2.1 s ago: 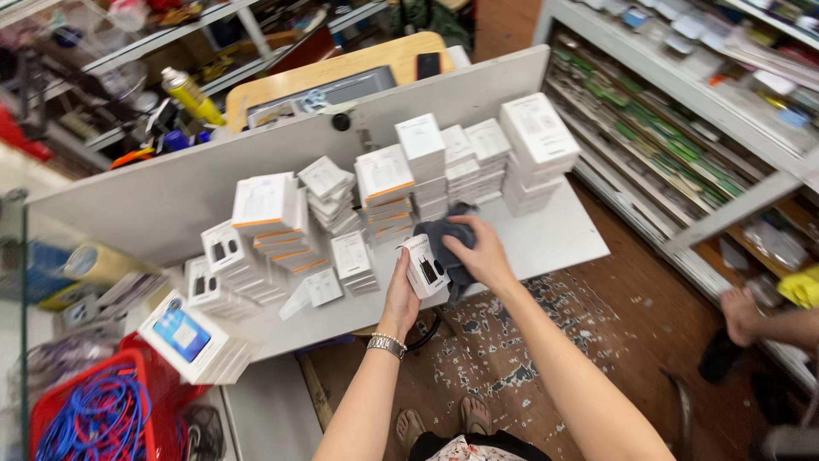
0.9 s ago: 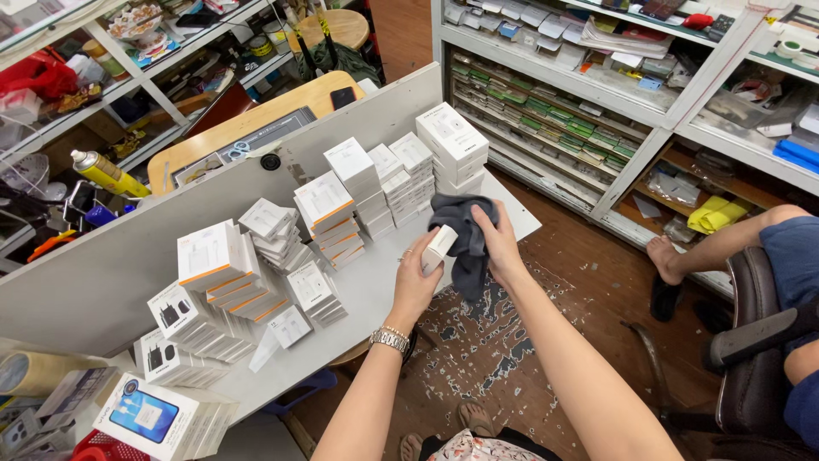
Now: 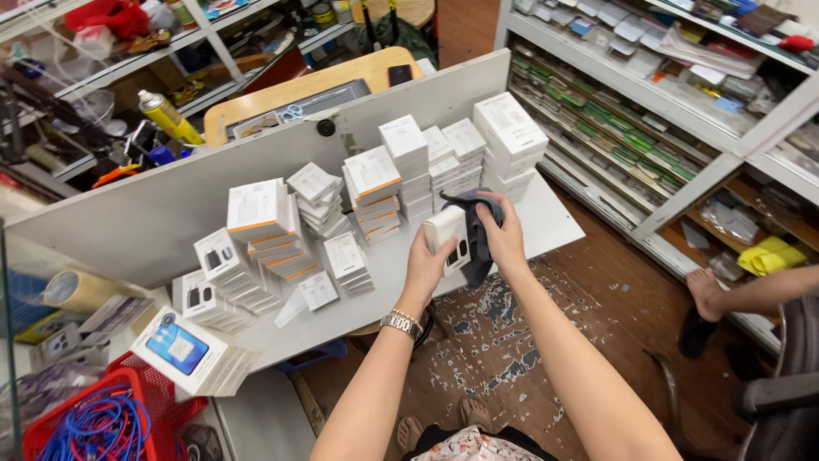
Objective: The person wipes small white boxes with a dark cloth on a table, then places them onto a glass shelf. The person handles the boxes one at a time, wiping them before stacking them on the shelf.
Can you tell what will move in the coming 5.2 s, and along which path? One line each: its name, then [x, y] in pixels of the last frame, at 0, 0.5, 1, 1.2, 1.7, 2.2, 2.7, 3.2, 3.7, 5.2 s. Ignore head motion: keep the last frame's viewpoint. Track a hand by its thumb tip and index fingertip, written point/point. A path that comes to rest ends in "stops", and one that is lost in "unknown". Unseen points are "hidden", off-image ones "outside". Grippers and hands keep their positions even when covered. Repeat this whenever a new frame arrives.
dark grey cloth: [476, 228] [442, 231] [416, 219] [395, 231] [410, 242] [476, 250] [476, 250] [476, 250] [476, 250] [464, 253]
small white box with black charger picture: [448, 239] [397, 229] [383, 238] [381, 254] [381, 264] [410, 271] [394, 262] stops
small white box with black charger picture: [216, 254] [216, 254] [216, 254] [216, 254] [216, 254] [216, 254] [216, 254] [216, 254] [221, 252] [423, 251]
left hand: [451, 238]/[441, 219] [379, 215]/[381, 207] [353, 233]/[368, 225] [353, 243]/[368, 233] [357, 255]/[367, 251] [401, 265]/[391, 268] [401, 280]/[383, 275] [308, 262]/[318, 270] [212, 277]/[205, 270] [421, 252]/[406, 237]
right hand: [469, 209]/[468, 197] [430, 246]/[425, 225] [416, 251]/[407, 226] [405, 263]/[388, 240] [408, 259]/[388, 238] [419, 267]/[418, 256] [403, 264]/[405, 248] [333, 238]/[333, 243] [245, 262]/[246, 254] [466, 250]/[472, 239]

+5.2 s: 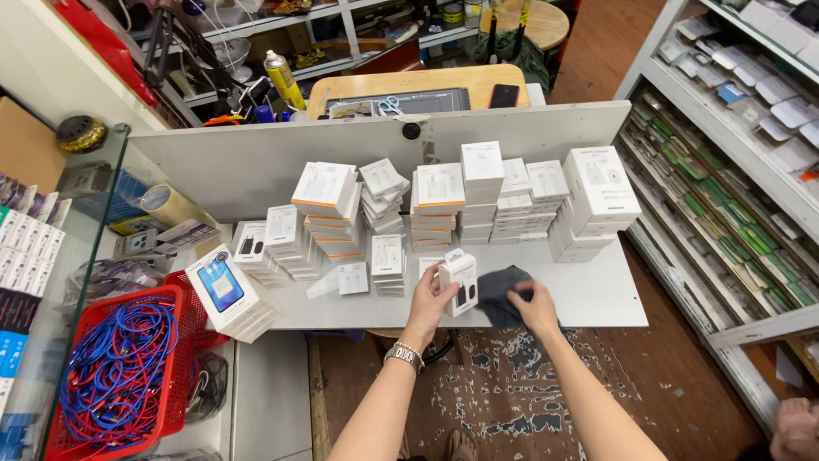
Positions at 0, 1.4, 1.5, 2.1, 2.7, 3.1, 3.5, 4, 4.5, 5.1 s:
dark grey cloth: [503, 295] [466, 280] [470, 280] [487, 278] [486, 298] [494, 292] stops
small white box with black charger picture: [459, 283] [443, 298] [445, 300] [452, 291] [419, 259] [423, 283] [432, 267] [424, 268] stops
left hand: [456, 285]/[447, 263] [447, 311]/[448, 286] [448, 311]/[451, 285] [444, 288]/[439, 266] [405, 256]/[406, 250] [411, 276]/[398, 267] [428, 281]/[417, 263] [418, 282]/[410, 265] [284, 263]/[285, 259] [255, 244]/[248, 237]
right hand: [505, 294]/[516, 285] [454, 287]/[468, 255] [465, 281]/[480, 251] [473, 270]/[497, 249] [478, 307]/[485, 273] [459, 286]/[466, 270] [440, 279]/[443, 269] [431, 264]/[439, 254] [330, 256]/[329, 256] [282, 245]/[291, 237]

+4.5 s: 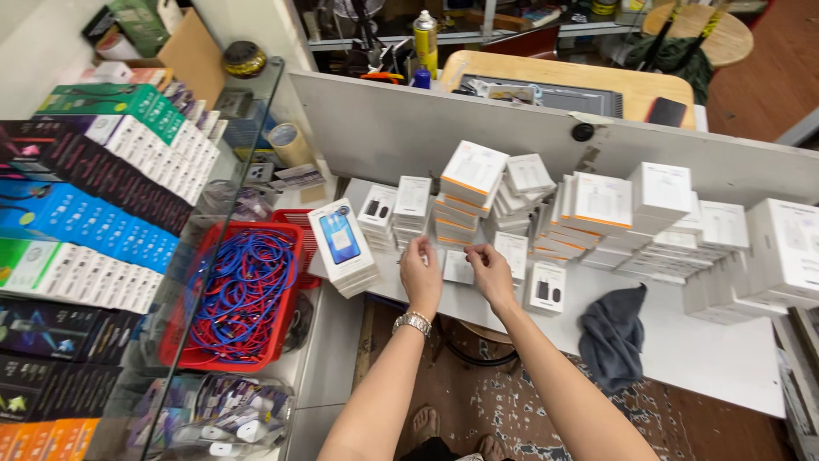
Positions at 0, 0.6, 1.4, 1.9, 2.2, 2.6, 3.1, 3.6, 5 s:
dark grey cloth: [613, 336] [613, 336] [613, 336] [611, 342] [608, 305] [616, 314] [622, 303] [620, 299] [598, 324]
small white box with pale print: [412, 196] [412, 205] [490, 274] [568, 306] [576, 302] [584, 298] [606, 316] [607, 321] [519, 281]
left hand: [431, 247]/[430, 243] [397, 217]/[388, 207] [465, 256]/[483, 251] [556, 282]/[571, 279] [581, 282]/[600, 278] [586, 277]/[600, 273] [628, 339]/[628, 299] [620, 345]/[640, 312] [511, 275]/[495, 269]
right hand: [472, 252]/[468, 251] [420, 225]/[426, 218] [537, 287]/[533, 283] [620, 357]/[628, 349] [641, 314]/[669, 293] [634, 335]/[671, 325] [643, 313]/[659, 301] [665, 322]/[681, 298] [573, 303]/[577, 288]

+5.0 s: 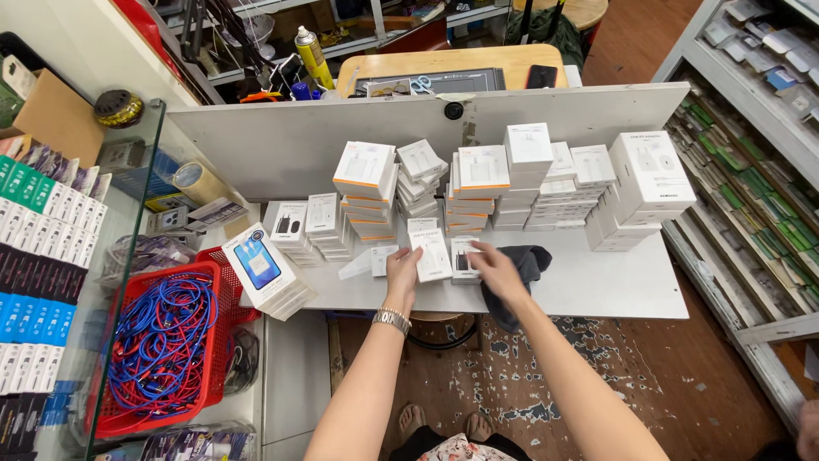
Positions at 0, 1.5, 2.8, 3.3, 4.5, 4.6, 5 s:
dark grey cloth: [518, 275] [518, 275] [518, 275] [518, 275] [481, 253] [486, 258] [524, 251]
small white box with pale print: [431, 254] [420, 229] stops
small white box with black charger picture: [288, 222] [288, 222] [287, 228] [377, 252] [457, 263] [461, 253] [478, 249]
left hand: [419, 250]/[407, 248] [301, 235]/[297, 227] [268, 244]/[259, 240] [338, 245]/[362, 234] [454, 238]/[481, 233] [448, 236]/[476, 230] [489, 270]/[479, 242]
right hand: [475, 259]/[479, 245] [320, 234]/[333, 218] [293, 236]/[298, 227] [390, 254]/[387, 241] [476, 272]/[486, 247] [485, 287]/[493, 263] [527, 254]/[535, 237]

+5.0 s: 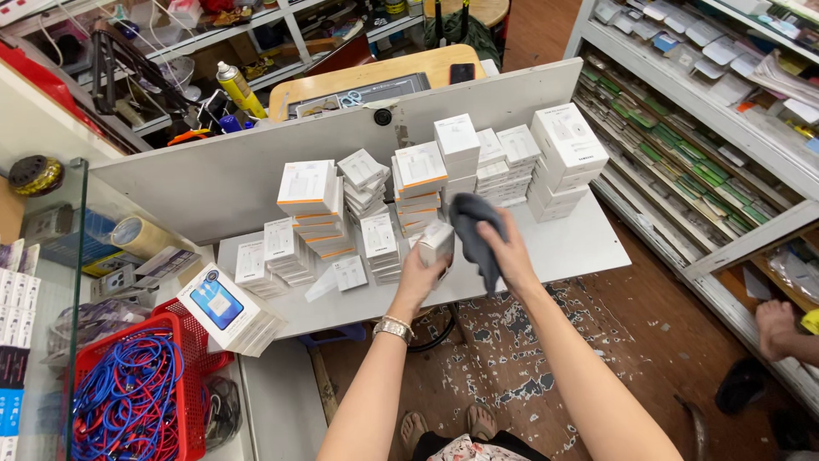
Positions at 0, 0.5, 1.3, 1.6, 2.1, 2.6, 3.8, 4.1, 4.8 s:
dark grey cloth: [477, 233] [490, 227] [451, 241] [472, 222] [451, 235] [469, 233] [480, 247] stops
small white box with black charger picture: [436, 241] [445, 248] [434, 261] [447, 255] [425, 248] [431, 248] [432, 256] [434, 255] [443, 242]
left hand: [447, 257]/[434, 233] [448, 269]/[444, 224] [435, 279]/[427, 236] [443, 275]/[434, 233] [426, 267]/[413, 235] [443, 262]/[421, 224] [439, 248]/[420, 230] [429, 240]/[413, 225] [411, 257]/[406, 246]
right hand: [477, 233]/[482, 217] [488, 216]/[490, 204] [444, 246]/[455, 219] [467, 222]/[469, 209] [439, 237]/[458, 219] [478, 221]/[470, 216] [452, 238]/[446, 216] [453, 232]/[447, 226] [452, 243]/[459, 231]

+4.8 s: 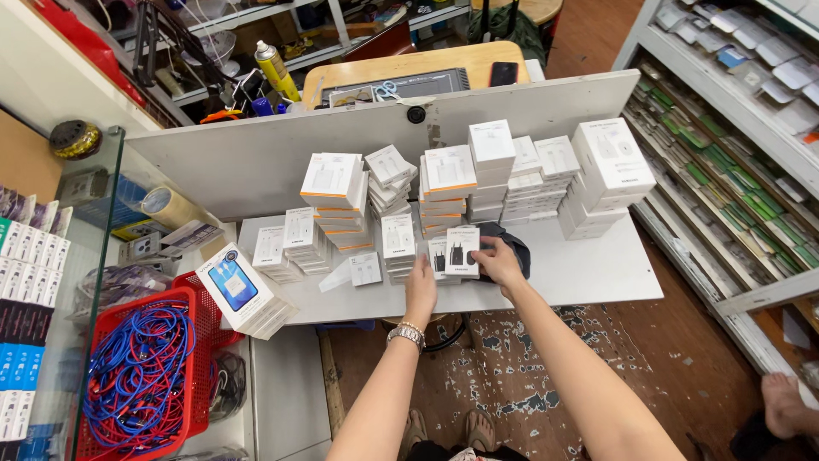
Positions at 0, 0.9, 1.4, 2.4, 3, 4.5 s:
dark grey cloth: [507, 250] [491, 266] [468, 279] [315, 275] [323, 286] [435, 273]
small white box with black charger picture: [462, 251] [444, 251] [437, 244] [437, 244] [437, 244] hidden
small white box with pale print: [299, 227] [299, 227] [299, 227] [300, 219] [313, 263] [398, 278]
left hand: [428, 264]/[424, 251] [443, 271]/[428, 252] [443, 256]/[435, 250] [312, 232]/[271, 220] [319, 278]/[295, 269] [403, 302]/[379, 247]
right hand: [472, 254]/[480, 241] [516, 255]/[523, 249] [469, 252]/[472, 250] [315, 250]/[337, 243] [311, 265]/[327, 250] [427, 248]/[428, 231]

